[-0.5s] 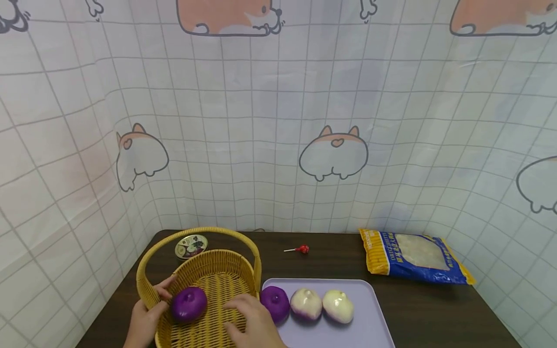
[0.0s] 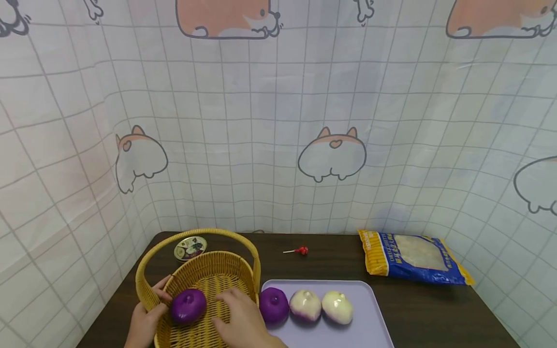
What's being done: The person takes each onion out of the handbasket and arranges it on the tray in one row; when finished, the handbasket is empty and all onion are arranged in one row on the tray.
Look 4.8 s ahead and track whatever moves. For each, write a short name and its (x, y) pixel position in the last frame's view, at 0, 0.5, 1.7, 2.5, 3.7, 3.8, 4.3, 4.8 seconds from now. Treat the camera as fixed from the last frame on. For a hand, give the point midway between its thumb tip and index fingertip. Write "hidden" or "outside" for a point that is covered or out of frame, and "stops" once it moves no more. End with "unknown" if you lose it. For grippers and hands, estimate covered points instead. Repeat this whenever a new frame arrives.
purple onion: (188, 306) (188, 306) (186, 312) (183, 329) (220, 313) (226, 313) (253, 310) (288, 301)
right hand: (215, 303) (205, 294) (188, 308) (185, 320) (216, 307) (221, 305) (248, 304) (282, 296)

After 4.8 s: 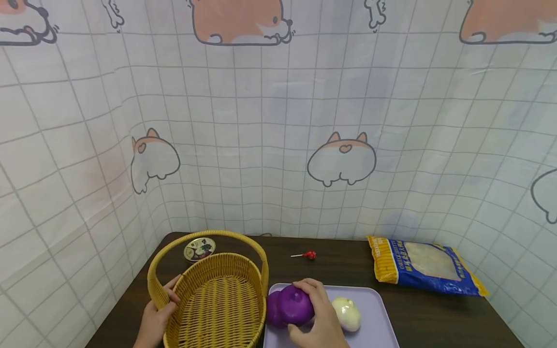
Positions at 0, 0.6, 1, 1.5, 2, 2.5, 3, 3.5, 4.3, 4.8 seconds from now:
purple onion: (296, 304) (337, 299) (357, 302) (373, 298) (385, 302) (391, 309) (381, 315) stops
right hand: (290, 299) (329, 293) (348, 292) (365, 288) (377, 290) (383, 297) (374, 304) (373, 307) stops

